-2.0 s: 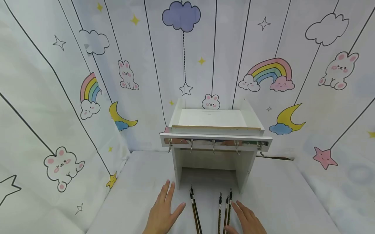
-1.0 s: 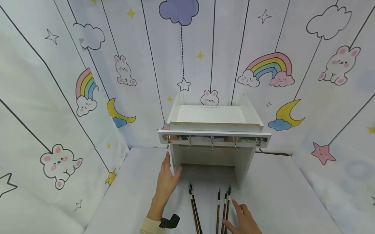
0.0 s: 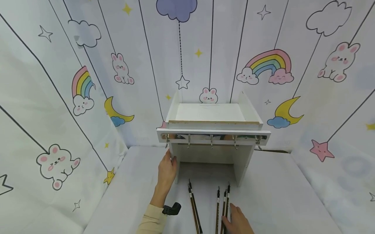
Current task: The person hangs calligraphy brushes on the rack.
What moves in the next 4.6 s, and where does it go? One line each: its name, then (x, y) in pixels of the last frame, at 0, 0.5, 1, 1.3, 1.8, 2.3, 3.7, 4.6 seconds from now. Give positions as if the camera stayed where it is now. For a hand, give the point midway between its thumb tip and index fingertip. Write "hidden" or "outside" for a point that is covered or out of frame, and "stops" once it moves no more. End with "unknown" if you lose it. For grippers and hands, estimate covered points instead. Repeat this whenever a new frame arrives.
dark brown calligraphy brush with black ends: (226, 213) (227, 213) (227, 213) (227, 214) (228, 213) (230, 208) (234, 195) (253, 189)
right hand: (228, 214) (228, 217) (227, 218) (227, 222) (228, 222) (231, 213) (235, 199) (254, 194)

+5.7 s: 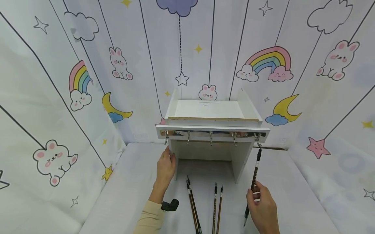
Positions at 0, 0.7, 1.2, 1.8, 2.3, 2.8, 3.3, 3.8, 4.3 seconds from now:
dark brown calligraphy brush with black ends: (253, 185) (251, 183) (251, 179) (250, 172) (250, 168) stops
right hand: (254, 189) (252, 187) (252, 184) (250, 179) (249, 174) (248, 173) (248, 173) (250, 176) (240, 186)

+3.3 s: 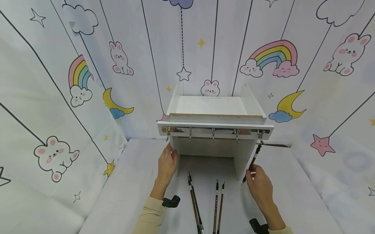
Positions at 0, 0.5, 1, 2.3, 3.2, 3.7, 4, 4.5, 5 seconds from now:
slim reddish-brown calligraphy brush: (221, 209) (221, 209) (221, 209) (221, 209) (220, 207) (222, 206) (224, 204) (228, 197) (233, 191)
right hand: (251, 170) (252, 174) (242, 184) (223, 215) (222, 216) (223, 215) (225, 213) (229, 202) (233, 193)

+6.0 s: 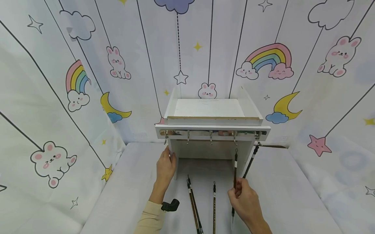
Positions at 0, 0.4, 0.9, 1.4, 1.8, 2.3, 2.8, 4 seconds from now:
slim reddish-brown calligraphy brush: (235, 184) (236, 180) (235, 179) (235, 178) (235, 178) (234, 176) (233, 174) (231, 164)
right hand: (236, 187) (237, 184) (236, 181) (237, 181) (237, 180) (236, 179) (235, 177) (232, 169)

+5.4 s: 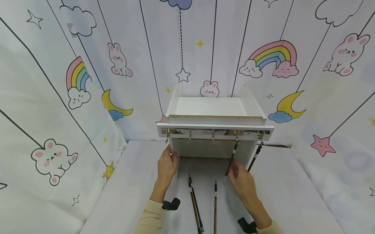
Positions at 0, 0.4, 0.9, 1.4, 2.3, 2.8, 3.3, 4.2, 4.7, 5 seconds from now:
brown calligraphy brush with gold lettering: (216, 210) (216, 210) (216, 210) (216, 210) (215, 210) (215, 210) (215, 209) (217, 204) (218, 200) (219, 196)
right hand: (234, 169) (231, 179) (222, 188) (219, 200) (217, 213) (217, 213) (217, 212) (215, 201) (217, 193) (218, 188)

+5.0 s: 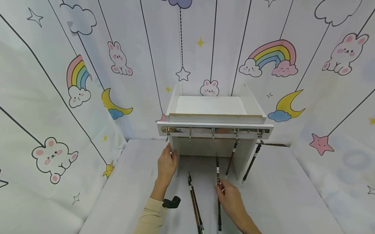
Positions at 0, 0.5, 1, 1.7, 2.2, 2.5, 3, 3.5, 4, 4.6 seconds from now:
brown calligraphy brush with gold lettering: (219, 194) (219, 189) (218, 185) (216, 182) (215, 180) (217, 179) (216, 178) (214, 172) (213, 169) (213, 166)
right hand: (217, 186) (218, 181) (217, 178) (215, 175) (214, 173) (215, 171) (214, 171) (213, 168) (212, 166) (212, 164)

